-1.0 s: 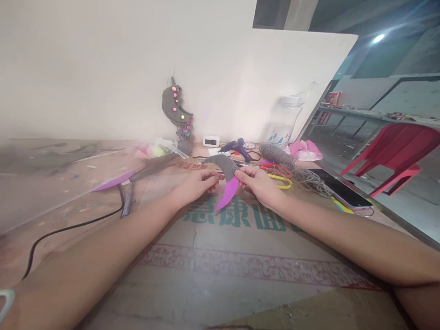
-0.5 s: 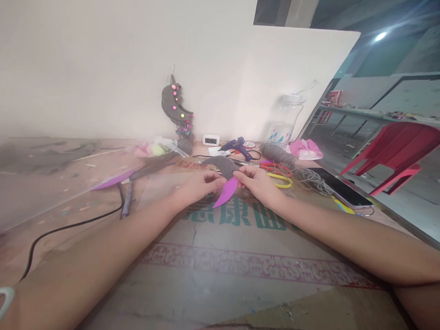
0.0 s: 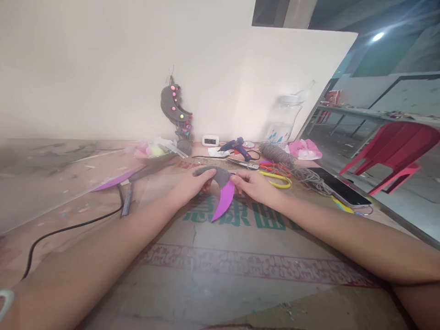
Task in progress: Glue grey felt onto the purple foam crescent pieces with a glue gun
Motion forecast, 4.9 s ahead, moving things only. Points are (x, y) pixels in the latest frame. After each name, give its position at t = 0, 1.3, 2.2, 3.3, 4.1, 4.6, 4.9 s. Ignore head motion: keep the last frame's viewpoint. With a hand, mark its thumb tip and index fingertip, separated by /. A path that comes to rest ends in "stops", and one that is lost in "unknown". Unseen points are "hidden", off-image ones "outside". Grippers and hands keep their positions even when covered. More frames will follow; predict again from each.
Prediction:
right hand: (231, 176)/(238, 190) (241, 172)/(243, 172) (241, 175)/(233, 167) (236, 183)/(233, 185) (238, 172)/(237, 173) (236, 169)/(231, 169) (228, 176)/(225, 172)

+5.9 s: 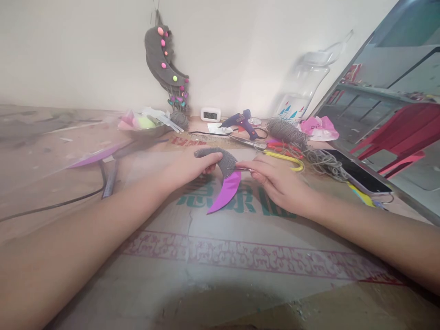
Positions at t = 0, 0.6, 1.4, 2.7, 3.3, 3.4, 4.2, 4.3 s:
small metal thread snips: (242, 169) (235, 179) (239, 177) (251, 166) (251, 165) (251, 164) (235, 155) (233, 152)
left hand: (222, 155)/(214, 168) (222, 156)/(214, 169) (222, 154)/(218, 167) (222, 154)/(216, 169) (222, 155)/(215, 167) (222, 154)/(216, 167) (227, 157)/(229, 149) (225, 155)/(225, 153)
right hand: (255, 174)/(237, 166) (251, 179)/(231, 171) (250, 178)/(237, 170) (259, 172)/(252, 162) (263, 170)/(251, 161) (262, 170)/(250, 161) (244, 155)/(241, 166) (240, 153)/(239, 164)

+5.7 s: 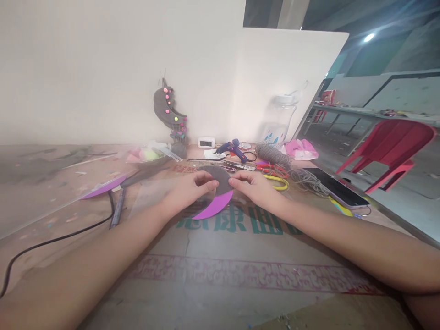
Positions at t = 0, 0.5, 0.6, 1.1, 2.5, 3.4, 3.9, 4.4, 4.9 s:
purple foam crescent partly wrapped in grey yarn: (219, 188) (212, 185) (212, 184) (212, 185) (212, 181) (214, 177) (212, 173) (190, 158) (185, 158)
left hand: (218, 182)/(213, 185) (213, 176)/(204, 189) (213, 176)/(205, 189) (214, 176)/(205, 189) (211, 174)/(204, 187) (210, 175)/(214, 191) (209, 173)/(204, 182) (187, 160)/(188, 166) (183, 159)/(183, 163)
right hand: (228, 182)/(229, 189) (229, 181)/(228, 186) (228, 182)/(229, 189) (232, 177)/(225, 179) (236, 179)/(234, 181) (235, 184)/(235, 187) (234, 179)/(239, 177) (237, 183)/(227, 183) (288, 142)/(288, 148)

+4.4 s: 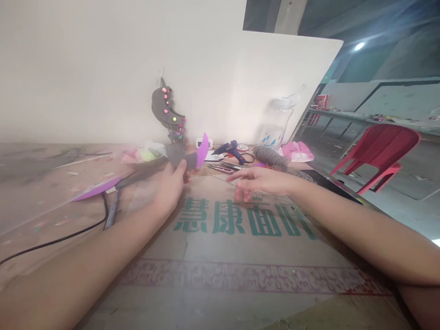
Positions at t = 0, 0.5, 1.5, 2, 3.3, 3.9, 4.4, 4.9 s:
purple foam crescent partly wrapped in grey yarn: (189, 159) (184, 159) (189, 161) (191, 161) (192, 162) (193, 162) (198, 166) (200, 167)
left hand: (186, 161)/(187, 167) (182, 160)/(181, 165) (188, 161)/(187, 169) (189, 163)/(188, 170) (190, 163)/(189, 171) (190, 163)/(189, 171) (195, 165)/(193, 173) (196, 165)/(195, 173)
right hand: (237, 185)/(227, 185) (286, 144)/(286, 150) (268, 166)/(265, 167) (274, 131)/(274, 136) (274, 162)/(286, 169) (281, 149)/(284, 156) (306, 121)/(305, 142) (242, 159)/(241, 151)

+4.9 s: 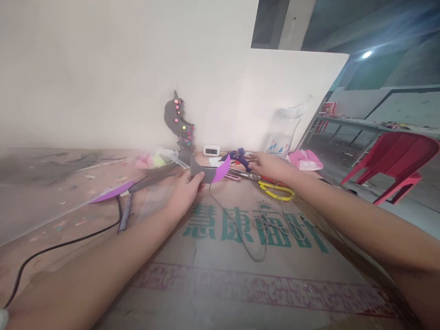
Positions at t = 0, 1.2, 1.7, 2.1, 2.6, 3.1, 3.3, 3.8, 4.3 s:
dark blue glue gun: (239, 157) (254, 176) (247, 190) (247, 192) (247, 188) (249, 189) (248, 189) stops
left hand: (205, 173)/(204, 180) (206, 173)/(203, 182) (207, 173)/(204, 182) (207, 173)/(205, 182) (207, 171)/(209, 177) (206, 171)/(210, 173) (205, 172)/(209, 177) (207, 174)/(205, 183) (206, 174)/(205, 185)
right hand: (249, 167)/(248, 159) (245, 182)/(247, 183) (240, 199)/(245, 195) (240, 198)/(244, 194) (241, 196)/(245, 194) (241, 196)/(245, 193) (241, 197)/(245, 192) stops

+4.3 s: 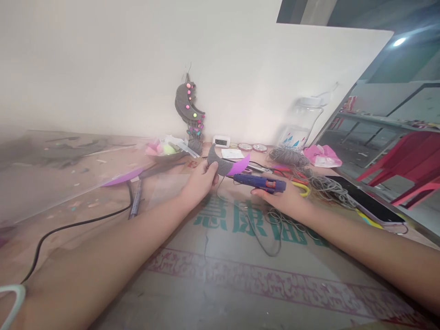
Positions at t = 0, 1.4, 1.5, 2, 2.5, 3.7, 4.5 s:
dark blue glue gun: (260, 183) (264, 183) (263, 184) (262, 185) (262, 184) (265, 178) (266, 175)
right hand: (251, 192)/(257, 187) (253, 191)/(257, 188) (253, 191)/(256, 187) (251, 192)/(256, 187) (252, 192)/(256, 187) (257, 185)/(259, 178) (257, 182)/(260, 177)

